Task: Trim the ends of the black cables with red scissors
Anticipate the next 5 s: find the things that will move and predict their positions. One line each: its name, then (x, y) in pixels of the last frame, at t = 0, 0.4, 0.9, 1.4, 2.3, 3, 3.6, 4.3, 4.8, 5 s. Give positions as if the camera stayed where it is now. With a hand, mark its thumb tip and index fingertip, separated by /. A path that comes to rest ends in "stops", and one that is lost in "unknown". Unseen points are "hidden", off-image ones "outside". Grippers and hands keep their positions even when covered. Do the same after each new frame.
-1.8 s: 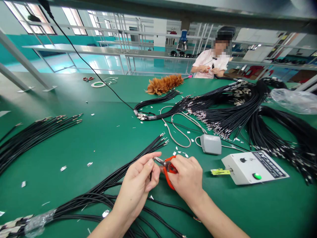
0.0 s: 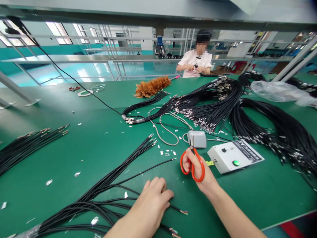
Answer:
red-handled scissors: (192, 161) (201, 167) (205, 175) (198, 184) (194, 186) (197, 183) (182, 207) (202, 184) (193, 200) (201, 192)
black cable: (134, 177) (134, 177) (140, 179) (161, 190) (157, 192) (156, 192) (160, 206) (160, 196) (156, 196) (158, 197)
left hand: (165, 200)/(174, 203) (176, 233)/outside (172, 169)/(174, 174) (173, 187)/(176, 193) (170, 187)/(172, 193) (172, 184)/(171, 195) (178, 199)/(176, 214) (174, 194)/(176, 203) (168, 191)/(171, 197) (171, 193)/(173, 200)
right hand: (186, 149)/(186, 162) (193, 155)/(192, 170) (189, 167)/(189, 168) (184, 181)/(183, 180) (178, 184)/(182, 181) (178, 181)/(183, 181) (192, 196)/(185, 204) (183, 189)/(188, 189) (175, 199)/(179, 195) (181, 189)/(185, 185)

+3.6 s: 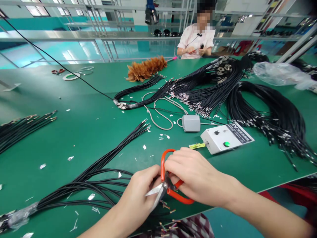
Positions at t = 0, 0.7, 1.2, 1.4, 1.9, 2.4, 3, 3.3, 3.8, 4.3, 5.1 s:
red-handled scissors: (169, 184) (190, 163) (181, 177) (189, 170) (182, 171) (187, 168) (189, 168) (181, 172) (182, 166) (182, 167) (183, 160)
black cable: (151, 183) (152, 175) (148, 175) (149, 176) (148, 177) (147, 178) (151, 175) (147, 173) stops
left hand: (166, 177)/(164, 189) (162, 173)/(164, 181) (157, 170)/(159, 176) (159, 172)/(161, 178) (158, 169)/(158, 179) (158, 174)/(158, 184) (156, 175)/(159, 180) (158, 168)/(156, 175) (160, 169)/(159, 178) (160, 165)/(158, 177) (160, 167)/(161, 176)
right hand: (180, 174)/(172, 181) (171, 167)/(176, 168) (164, 177)/(168, 173) (169, 168)/(174, 165) (163, 173)/(167, 169) (166, 167)/(170, 167) (168, 167)/(172, 167) (162, 169)/(167, 168) (165, 165)/(169, 162) (163, 164)/(170, 164) (163, 161)/(168, 158)

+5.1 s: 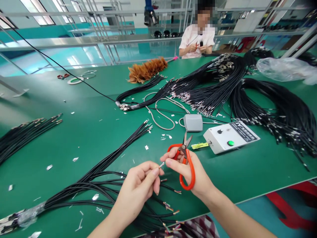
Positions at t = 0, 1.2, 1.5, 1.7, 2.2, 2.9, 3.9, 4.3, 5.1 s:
red-handled scissors: (185, 160) (181, 160) (179, 161) (183, 171) (180, 182) (177, 180) (177, 181) (180, 181) (182, 183)
black cable: (151, 173) (149, 172) (147, 171) (145, 169) (147, 170) (147, 172) (148, 173) (141, 168) (149, 174)
left hand: (162, 167)/(163, 176) (159, 163)/(158, 174) (157, 163)/(156, 174) (154, 161)/(155, 171) (158, 162)/(158, 172) (158, 162)/(157, 173) (159, 164)/(157, 174) (150, 160)/(151, 169) (161, 167)/(157, 178)
right hand: (165, 161)/(170, 158) (162, 164)/(169, 159) (159, 163)/(166, 160) (164, 170)/(173, 171) (161, 187)/(182, 186) (158, 185)/(180, 185) (157, 186)/(177, 188) (162, 180)/(178, 190) (161, 188)/(177, 197)

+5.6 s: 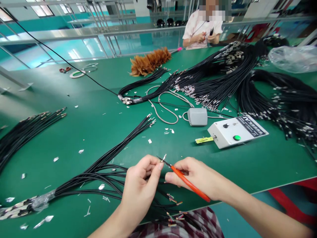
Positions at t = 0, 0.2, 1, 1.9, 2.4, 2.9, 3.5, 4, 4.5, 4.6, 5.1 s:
red-handled scissors: (183, 178) (189, 179) (180, 177) (200, 161) (179, 198) (186, 174) (189, 154) (202, 153) (181, 167) (180, 170) (199, 156)
black cable: (154, 169) (148, 165) (149, 172) (160, 179) (163, 188) (163, 197) (156, 164) (161, 162) (165, 167) (164, 167) (162, 165)
left hand: (164, 164)/(162, 172) (158, 157)/(157, 166) (161, 159)/(161, 171) (173, 172)/(170, 186) (181, 187)/(171, 198) (174, 198)/(175, 210) (166, 158)/(166, 163) (167, 158)/(171, 164) (172, 166)/(174, 174) (174, 164)/(172, 175) (174, 160)/(176, 159)
right hand: (165, 181)/(188, 181) (170, 178)/(190, 184) (160, 179)/(182, 178) (182, 169)/(189, 168) (187, 183)/(187, 193) (181, 204)/(181, 185) (180, 148)/(182, 149) (184, 150)/(189, 152) (185, 163)/(180, 169) (182, 165)/(179, 171) (176, 159)/(186, 156)

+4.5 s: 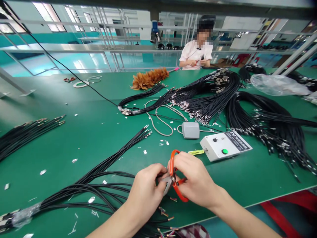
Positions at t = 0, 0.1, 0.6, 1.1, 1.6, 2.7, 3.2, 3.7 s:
red-handled scissors: (173, 177) (172, 181) (190, 167) (193, 170) (189, 168) (183, 192) (181, 190) (182, 189)
black cable: (158, 177) (158, 177) (156, 175) (159, 172) stops
left hand: (165, 177)/(166, 185) (167, 175)/(165, 186) (167, 171)/(169, 170) (168, 169)/(171, 173) (166, 169)/(168, 171) (165, 162)/(163, 166) stops
right hand: (177, 174)/(172, 179) (175, 176)/(171, 181) (169, 169)/(178, 167) (173, 168)/(179, 168) (171, 165)/(178, 165) (170, 180)/(175, 211) (171, 175)/(177, 207) (173, 177)/(180, 207)

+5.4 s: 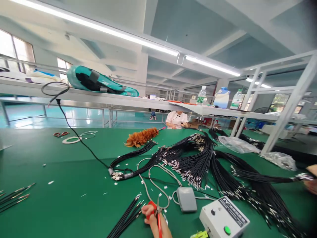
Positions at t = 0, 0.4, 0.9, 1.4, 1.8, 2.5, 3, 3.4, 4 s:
red-handled scissors: (157, 215) (162, 216) (169, 218) (177, 221) (178, 218) (173, 225) (174, 223) (171, 229) (173, 226)
black cable: hidden hidden hidden (151, 235) outside outside outside stops

